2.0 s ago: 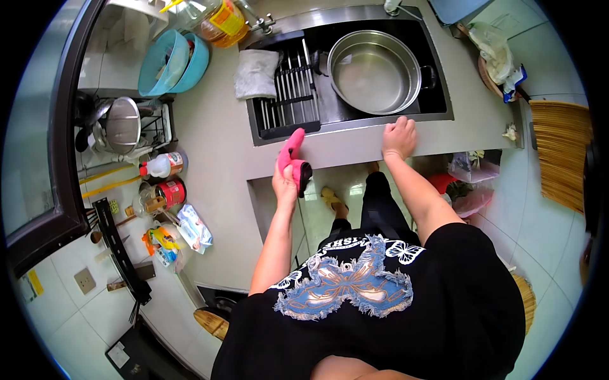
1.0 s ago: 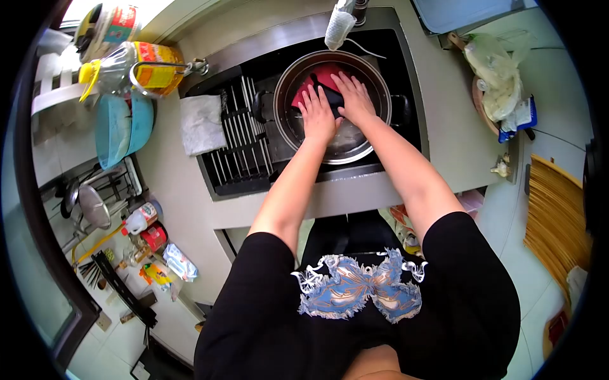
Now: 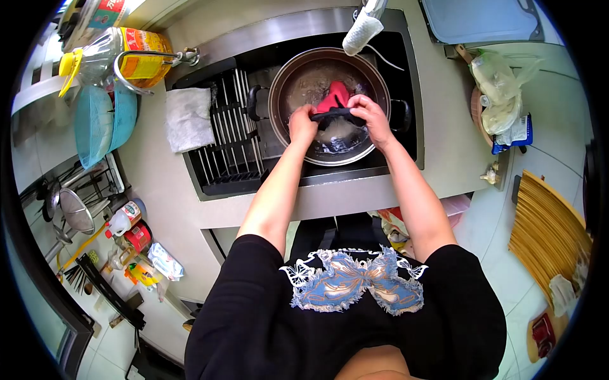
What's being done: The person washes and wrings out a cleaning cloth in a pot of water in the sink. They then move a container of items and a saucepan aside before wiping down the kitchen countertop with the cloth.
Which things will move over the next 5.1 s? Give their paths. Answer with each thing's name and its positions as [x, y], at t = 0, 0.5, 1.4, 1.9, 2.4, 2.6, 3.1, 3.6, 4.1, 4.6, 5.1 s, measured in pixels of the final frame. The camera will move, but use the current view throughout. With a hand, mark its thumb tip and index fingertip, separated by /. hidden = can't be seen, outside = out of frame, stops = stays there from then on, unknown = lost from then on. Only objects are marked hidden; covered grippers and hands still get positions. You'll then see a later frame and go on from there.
pink and dark gray cleaning cloth: [334, 104] [338, 110] [337, 103] [349, 102] [339, 112] [325, 96] [327, 92] [349, 108] [329, 95] [323, 107] [336, 101]
left hand: [315, 119]/[313, 111] [306, 100]/[308, 92] [323, 126]/[325, 106] [376, 138]/[368, 118] [318, 94]/[314, 99] [314, 105]/[302, 94] [346, 111]/[333, 97] [363, 117]/[354, 117] [328, 105]/[325, 103] [253, 111]/[261, 111] [322, 101]/[306, 84]
right hand: [350, 109]/[349, 106] [368, 114]/[364, 103] [340, 115]/[360, 103] [369, 82]/[342, 84] [353, 88]/[343, 94] [356, 101]/[367, 86] [354, 89]/[328, 98] [341, 98]/[332, 102] [359, 90]/[347, 100] [384, 95]/[380, 89] [350, 111]/[367, 85]

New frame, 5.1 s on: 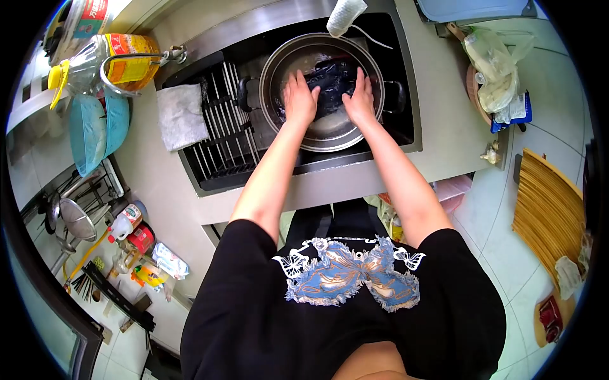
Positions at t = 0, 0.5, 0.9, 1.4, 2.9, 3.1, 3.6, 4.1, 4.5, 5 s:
pink and dark gray cleaning cloth: [329, 85] [331, 89] [317, 86] [328, 123] [336, 112] [336, 110] [331, 109] [339, 104] [338, 116] [342, 119]
left hand: [315, 87]/[297, 70] [313, 79]/[309, 76] [293, 76]/[291, 69] [327, 125]/[332, 116] [323, 132]/[321, 104] [313, 126]/[315, 107] [313, 122]/[332, 97] [336, 129]/[330, 131] [347, 144]/[338, 138] [341, 136]/[359, 138]
right hand: [344, 94]/[359, 68] [348, 85]/[353, 86] [336, 81]/[348, 73] [320, 139]/[312, 102] [355, 82]/[348, 77] [360, 75]/[351, 81] [333, 79]/[330, 73] [352, 50]/[343, 77] [344, 60]/[351, 82] [342, 60]/[338, 81]

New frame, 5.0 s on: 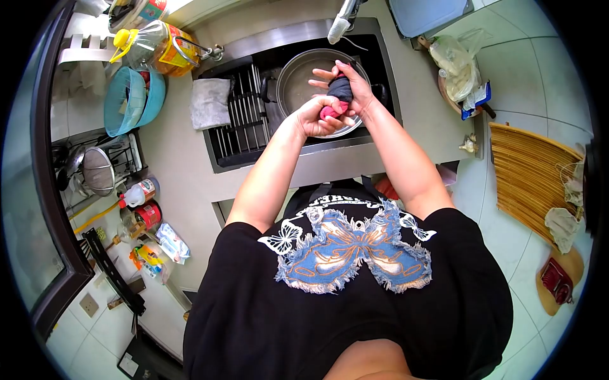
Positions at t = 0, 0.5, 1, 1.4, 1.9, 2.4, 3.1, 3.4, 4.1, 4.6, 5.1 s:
pink and dark gray cleaning cloth: [338, 97] [338, 97] [336, 104] [341, 99] [340, 97] [335, 102] [389, 110] [281, 83] [318, 173] [212, 280] [211, 279]
left hand: [337, 108]/[350, 111] [336, 129]/[354, 112] [329, 95]/[328, 91] [342, 108]/[332, 101] [347, 119]/[345, 116] [340, 119]/[337, 114] [378, 143]/[376, 138] [300, 111]/[279, 87] [257, 134]/[290, 83] [193, 200]/[199, 182] [200, 290]/[198, 271]
right hand: [338, 59]/[335, 73] [354, 77]/[347, 82] [334, 75]/[328, 77] [335, 58]/[331, 70] [336, 60]/[348, 76] [342, 58]/[354, 75] [295, 62]/[267, 54] [373, 110]/[341, 95] [307, 129]/[283, 131] [236, 279]/[218, 293] [210, 279]/[197, 267]

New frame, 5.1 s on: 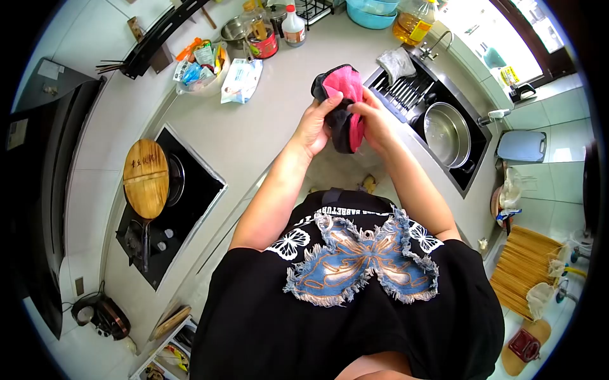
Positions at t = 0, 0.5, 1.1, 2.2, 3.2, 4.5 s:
pink and dark gray cleaning cloth: [342, 104] [319, 115] [304, 136] [238, 127] [169, 137] [233, 153]
left hand: [334, 91]/[341, 88] [312, 103]/[312, 94] [295, 122]/[298, 124] [189, 207]/[186, 201] [135, 170]/[129, 165] [231, 190]/[229, 196]
right hand: [351, 101]/[346, 85] [338, 98]/[334, 96] [312, 114]/[299, 118] [281, 70]/[257, 61] [208, 58]/[200, 58] [278, 147]/[263, 140]

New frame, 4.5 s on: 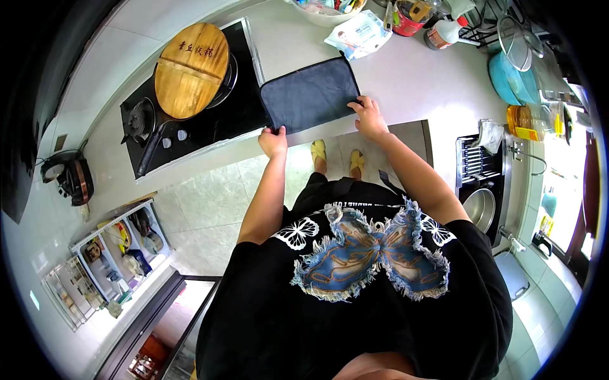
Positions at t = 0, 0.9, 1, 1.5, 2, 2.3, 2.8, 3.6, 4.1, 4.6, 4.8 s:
pink and dark gray cleaning cloth: [310, 95] [332, 85] [321, 81] [269, 39] [328, 104] [453, 101] [359, 107] [447, 83] [440, 88] [370, 35] [367, 46]
white and blue wet wipes pack: [359, 35] [359, 35] [359, 35] [359, 35] [359, 35] [359, 35] [359, 35] [359, 35] [366, 39] [307, 98] [305, 102]
left hand: [283, 127]/[276, 131] [276, 117]/[267, 98] [281, 121]/[273, 103] [278, 120]/[270, 105] [273, 118]/[263, 105] [277, 118]/[267, 105] [276, 120]/[266, 107] [343, 82]/[326, 55] [358, 60]/[340, 35] [308, 123]/[283, 98] [305, 128]/[279, 101]
right hand: [360, 123]/[350, 106] [314, 107]/[312, 78] [307, 103]/[302, 75] [260, 29]/[256, 14] [319, 127]/[310, 106] [444, 101]/[451, 87] [336, 117]/[349, 96] [432, 81]/[445, 69] [427, 89]/[441, 75] [353, 37]/[367, 21] [351, 54]/[358, 33]

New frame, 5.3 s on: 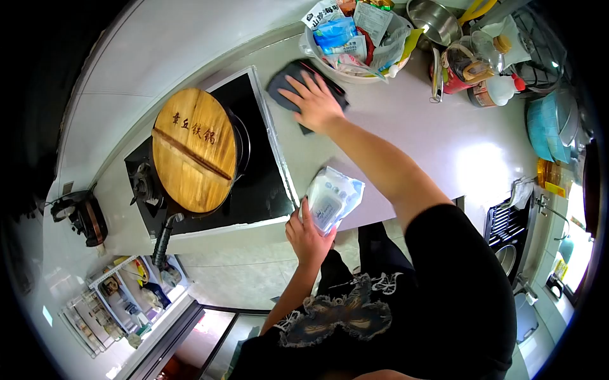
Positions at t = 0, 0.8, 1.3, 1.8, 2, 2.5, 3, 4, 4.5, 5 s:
pink and dark gray cleaning cloth: [305, 93] [480, 156] [368, 184] [447, 167] [502, 169] [414, 156] [421, 143] [454, 144] [453, 145] [437, 163]
white and blue wet wipes pack: [333, 199] [332, 197] [304, 231] [306, 222] [323, 209] [302, 235] [314, 201] [318, 185] stops
white bowl of seasoning packets: [359, 40] [359, 40] [359, 40] [359, 40] [359, 40] [359, 40] [359, 40] [359, 38] [363, 59] [356, 120]
left hand: [332, 226]/[305, 200] [331, 226]/[305, 201] [301, 257]/[292, 236] [309, 249]/[296, 227] [326, 236]/[315, 215] [307, 264]/[296, 242] [322, 230]/[302, 206] [324, 46]/[322, 60] [338, 96]/[343, 97] [308, 186]/[315, 169]
right hand: [295, 114]/[282, 90] [469, 159]/[479, 140] [345, 205]/[352, 178] [428, 181]/[439, 156] [490, 170]/[505, 157] [383, 170]/[403, 145] [404, 162]/[409, 136] [436, 155]/[445, 131] [438, 156]/[446, 133] [444, 169]/[444, 151]

